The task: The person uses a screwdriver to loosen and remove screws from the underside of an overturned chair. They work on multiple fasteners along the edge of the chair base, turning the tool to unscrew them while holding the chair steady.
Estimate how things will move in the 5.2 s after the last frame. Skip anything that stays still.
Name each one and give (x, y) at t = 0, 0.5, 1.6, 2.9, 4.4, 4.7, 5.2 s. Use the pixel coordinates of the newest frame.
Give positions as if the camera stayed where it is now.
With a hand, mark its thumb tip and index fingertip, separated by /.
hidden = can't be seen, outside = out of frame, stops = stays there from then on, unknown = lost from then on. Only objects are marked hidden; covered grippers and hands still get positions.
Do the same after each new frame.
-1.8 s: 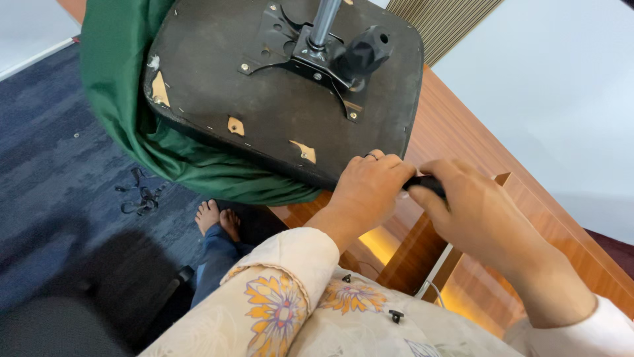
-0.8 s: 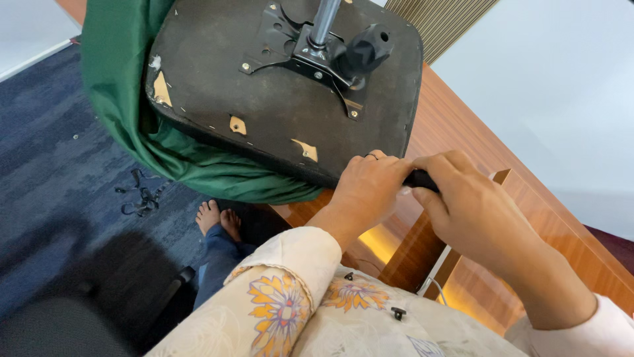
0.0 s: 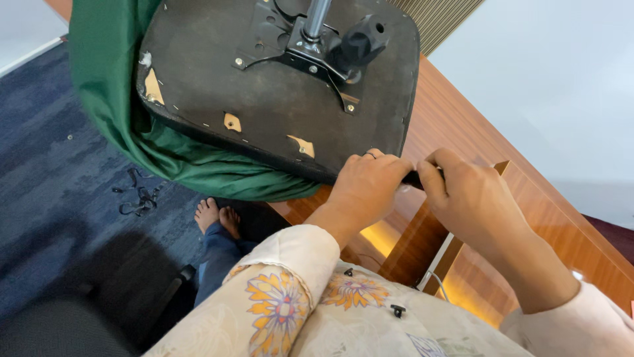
right hand: (427, 170)/(434, 177) (414, 171)/(430, 174) (411, 177)/(435, 175) (410, 180)/(425, 171) (412, 180)/(418, 170) (418, 165)/(431, 170) (409, 175)/(426, 174)

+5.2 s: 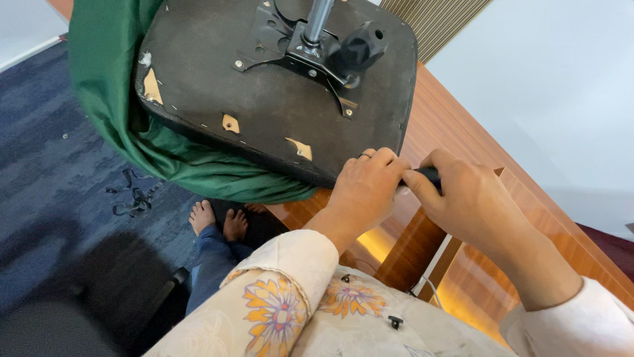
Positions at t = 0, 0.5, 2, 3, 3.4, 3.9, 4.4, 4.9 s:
black-handled screwdriver: (416, 176) (414, 178) (403, 183) (399, 179) (402, 180) (403, 183) (394, 184) (397, 191)
left hand: (401, 185)/(404, 174) (405, 187)/(406, 172) (392, 194)/(395, 175) (393, 188)/(394, 171) (391, 187)/(395, 175) (388, 189)/(398, 174) (388, 199)/(393, 169) (387, 204)/(392, 179)
right hand: (410, 179)/(427, 178) (409, 176)/(423, 178) (413, 192)/(412, 180) (406, 174)/(400, 169) (402, 187)/(409, 170) (399, 191)/(412, 177) (396, 196)/(411, 165) (398, 199)/(414, 181)

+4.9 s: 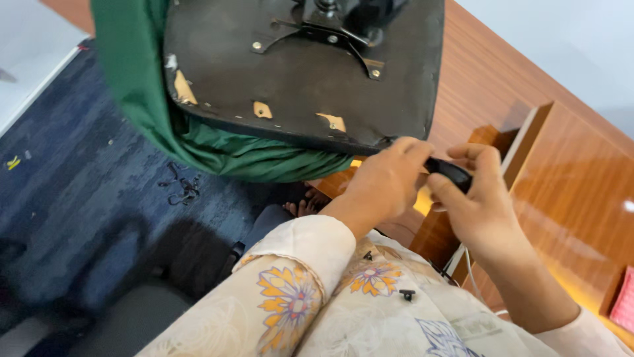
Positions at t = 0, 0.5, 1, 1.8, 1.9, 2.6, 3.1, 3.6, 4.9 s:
black-handled screwdriver: (433, 166) (439, 180) (423, 181) (434, 172) (435, 175) (439, 170) (436, 168) (434, 171) (434, 155)
left hand: (422, 180)/(427, 153) (430, 167)/(415, 158) (427, 163)/(425, 171) (432, 160)/(432, 152) (432, 162)/(433, 155) (433, 159)/(433, 152) (431, 151)/(436, 156) (431, 152)/(428, 152) (426, 145)/(428, 140)
right hand: (434, 174)/(452, 153) (446, 200)/(467, 177) (423, 195)/(443, 184) (451, 186)/(465, 185) (446, 184)/(456, 168) (450, 176)/(454, 160) (439, 177)/(449, 168) (446, 181)/(453, 165) (439, 164)/(448, 145)

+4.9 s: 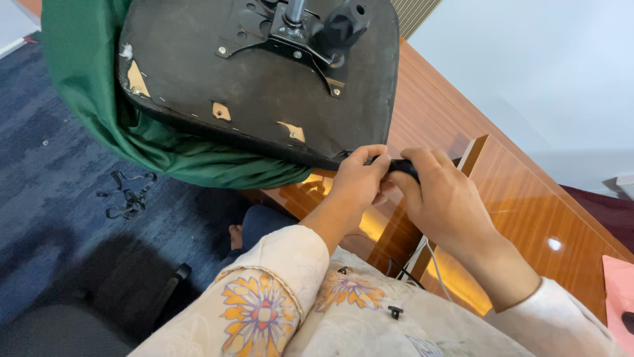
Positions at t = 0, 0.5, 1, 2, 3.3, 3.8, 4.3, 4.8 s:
left hand: (387, 157)/(388, 152) (387, 152)/(393, 158) (389, 156)/(391, 161) (393, 159)/(400, 167) (392, 158)/(400, 163) (387, 169)/(394, 161) (388, 159)/(394, 163) (393, 161)/(395, 168)
right hand: (398, 173)/(406, 156) (393, 188)/(401, 164) (408, 177)/(410, 164) (399, 172)/(406, 167) (404, 175)/(404, 162) (409, 181)/(410, 162) (412, 179)/(414, 162) (407, 187)/(410, 167)

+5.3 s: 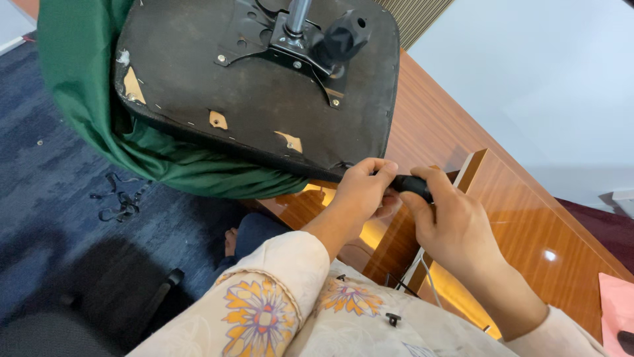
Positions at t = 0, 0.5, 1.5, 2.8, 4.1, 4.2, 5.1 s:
right hand: (408, 193)/(416, 173) (408, 184)/(412, 168) (407, 204)/(401, 182) (402, 190)/(409, 175) (402, 173)/(405, 165) (399, 190)/(407, 167) (403, 182)/(406, 174)

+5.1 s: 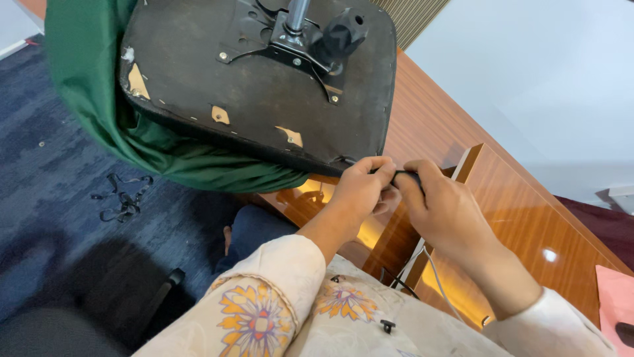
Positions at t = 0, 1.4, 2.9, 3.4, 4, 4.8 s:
left hand: (391, 164)/(395, 164) (390, 179)/(393, 160) (407, 201)/(403, 176) (406, 190)/(409, 167) stops
right hand: (405, 182)/(408, 175) (416, 168)/(417, 165) (412, 183)/(422, 185) (419, 193)/(417, 168) (418, 192)/(416, 175) (407, 181)/(417, 178)

